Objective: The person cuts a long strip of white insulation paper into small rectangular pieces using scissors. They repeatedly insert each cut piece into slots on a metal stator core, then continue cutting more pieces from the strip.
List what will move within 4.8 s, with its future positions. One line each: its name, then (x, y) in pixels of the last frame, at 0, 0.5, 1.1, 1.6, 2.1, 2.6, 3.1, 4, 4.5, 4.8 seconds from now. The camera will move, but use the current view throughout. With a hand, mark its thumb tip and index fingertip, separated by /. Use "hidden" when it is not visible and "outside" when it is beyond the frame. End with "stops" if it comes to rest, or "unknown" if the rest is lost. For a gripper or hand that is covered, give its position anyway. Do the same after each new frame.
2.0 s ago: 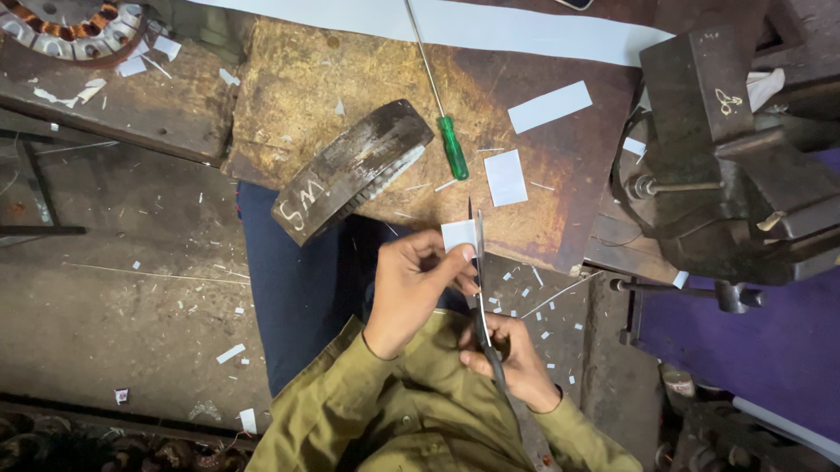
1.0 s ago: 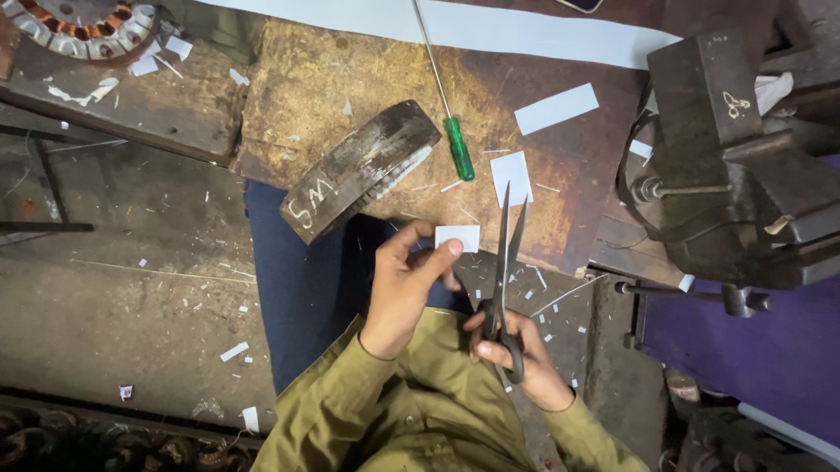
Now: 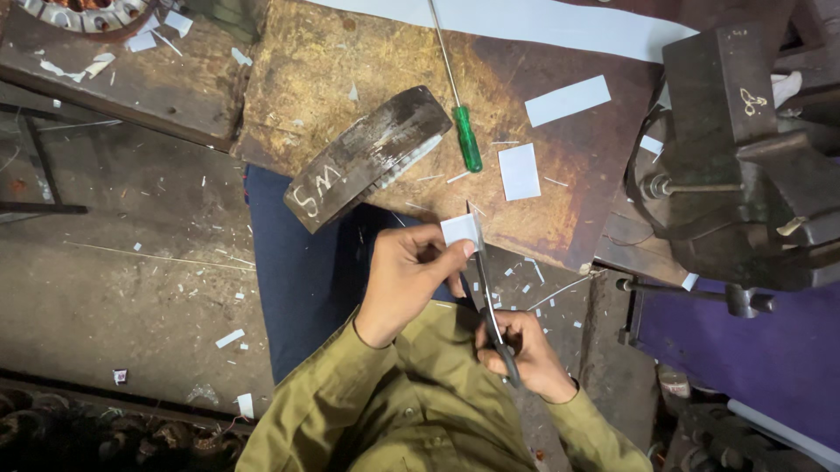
black-handled metal scissors: (487, 304) (488, 303) (537, 252) (538, 253) (531, 262) (467, 364) (469, 352) (476, 343) (490, 317) (528, 254)
small white paper piece: (459, 232) (458, 234) (474, 286) (471, 296) (460, 299) (427, 283) (424, 288) (421, 296) (385, 270) (451, 297)
left hand: (468, 247)/(463, 263) (467, 252)/(464, 264) (470, 301)/(457, 283) (457, 301)/(459, 289) (454, 309)/(452, 288) (427, 284)/(425, 268) (426, 286)/(425, 270) (427, 294)/(428, 284) (403, 284)/(379, 254) (449, 305)/(445, 293)
right hand: (479, 358)/(481, 349) (471, 356)/(474, 352) (488, 295)/(500, 270) (488, 302)/(498, 281) (478, 309)/(492, 286) (521, 455)/(458, 414) (500, 432)/(449, 388) (490, 419)/(478, 390) (467, 377)/(462, 336) (468, 307)/(478, 275)

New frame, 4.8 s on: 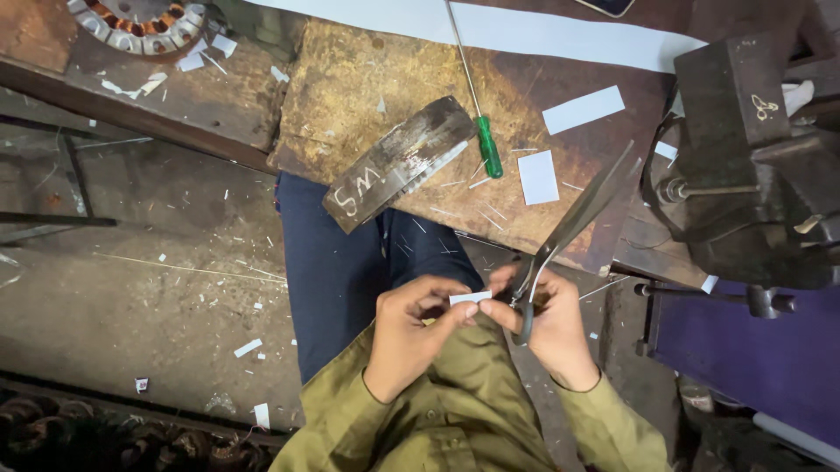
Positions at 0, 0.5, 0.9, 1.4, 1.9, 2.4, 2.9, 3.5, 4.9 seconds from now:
black-handled metal scissors: (543, 257) (508, 276) (482, 346) (486, 342) (488, 340) (561, 186) stops
metal stator core marked SM: (399, 163) (399, 163) (399, 163) (399, 163) (399, 163) (399, 163) (399, 163) (399, 163) (396, 142)
small white paper piece: (470, 298) (439, 283) (434, 292) (432, 292) (437, 298) (431, 306) (441, 305) (441, 280) (427, 202)
left hand: (469, 304)/(464, 293) (444, 288)/(442, 271) (440, 290)/(439, 284) (440, 291)/(441, 284) (442, 296)/(445, 291) (422, 306)/(418, 299) (438, 305)/(427, 289) (430, 278)/(430, 278) (402, 171)/(351, 124)
right hand: (485, 308)/(495, 277) (500, 349)/(476, 324) (522, 423)/(474, 399) (505, 417)/(487, 378) (498, 408)/(492, 391) (572, 240)/(599, 210) (469, 306)/(470, 298) (458, 294)/(460, 271) (415, 196)/(425, 193)

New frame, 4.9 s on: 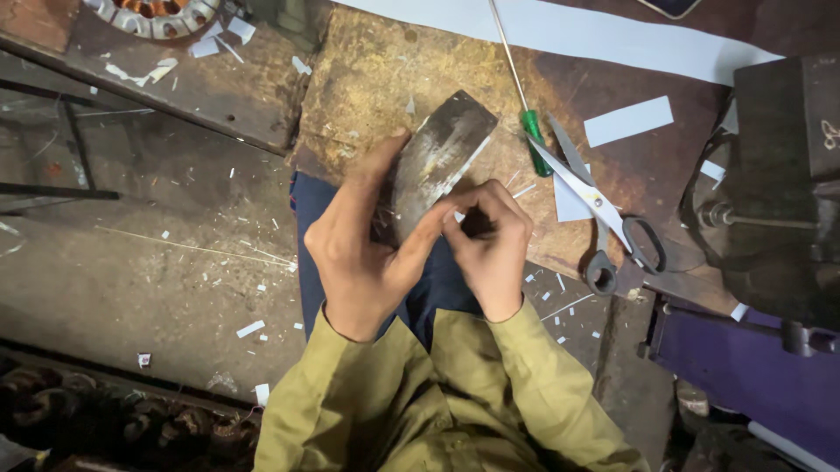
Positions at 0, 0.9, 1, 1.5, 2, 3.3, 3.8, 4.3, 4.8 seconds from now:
black-handled metal scissors: (602, 208) (602, 208) (602, 208) (602, 208) (602, 208) (564, 321) (532, 313) (526, 309) (525, 307)
metal stator core marked SM: (437, 160) (426, 165) (429, 170) (445, 184) (457, 181) (482, 165) stops
wide white paper rectangle: (571, 197) (571, 197) (571, 197) (571, 197) (547, 214) (545, 242) (550, 246) (544, 247) (539, 242)
left hand: (446, 200)/(391, 145) (431, 206)/(381, 137) (433, 214)/(391, 143) (450, 232)/(415, 149) (439, 231)/(395, 181) (548, 259)/(548, 261) (554, 264)/(549, 275) (551, 264)/(549, 268) (544, 263)/(542, 270)
right hand: (445, 209)/(457, 206) (447, 217)/(458, 211) (449, 215)/(460, 211) (462, 219)/(476, 217) (535, 283)/(554, 242) (559, 380)/(538, 364) (513, 377)/(515, 348) (507, 362)/(516, 350) (505, 357)/(514, 355)

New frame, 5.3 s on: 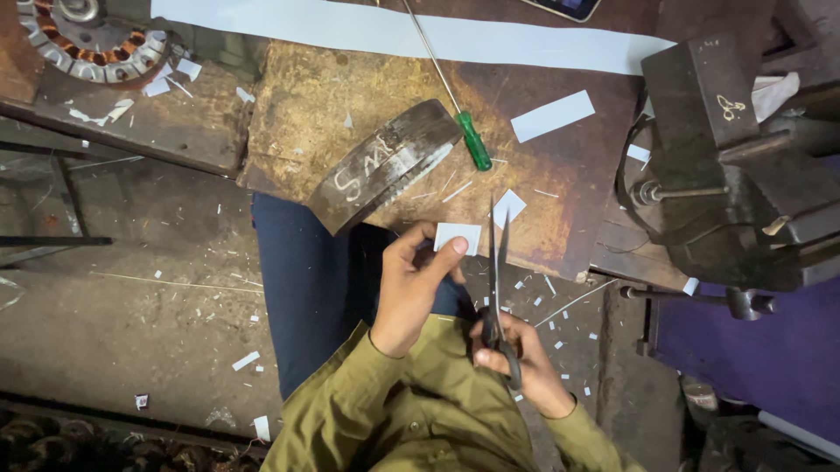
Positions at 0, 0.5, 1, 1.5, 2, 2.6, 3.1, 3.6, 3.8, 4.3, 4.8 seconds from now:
black-handled metal scissors: (495, 299) (486, 307) (485, 309) (485, 310) (547, 263) (536, 258) (464, 346) (471, 349) (471, 346) (468, 350) (475, 336)
wide white paper rectangle: (458, 239) (461, 241) (462, 245) (461, 245) (476, 301) (462, 314) (401, 295) (398, 297) (397, 299) (398, 303) (367, 287)
left hand: (461, 240)/(461, 241) (465, 253)/(466, 264) (468, 257)/(465, 274) (467, 256)/(466, 268) (475, 317)/(464, 302) (459, 317)/(449, 311) (426, 295)/(420, 278) (423, 297)/(424, 294) (423, 298)/(424, 294) (423, 302)/(425, 297) (399, 287)/(381, 257)
right hand: (477, 356)/(475, 338) (474, 367)/(474, 347) (475, 361)/(479, 351) (471, 358)/(479, 356) (493, 308)/(511, 285) (482, 318)/(497, 293) (508, 414)/(459, 398) (491, 421)/(472, 366) (491, 415)/(479, 361) (478, 421)/(466, 374) (485, 414)/(467, 380)

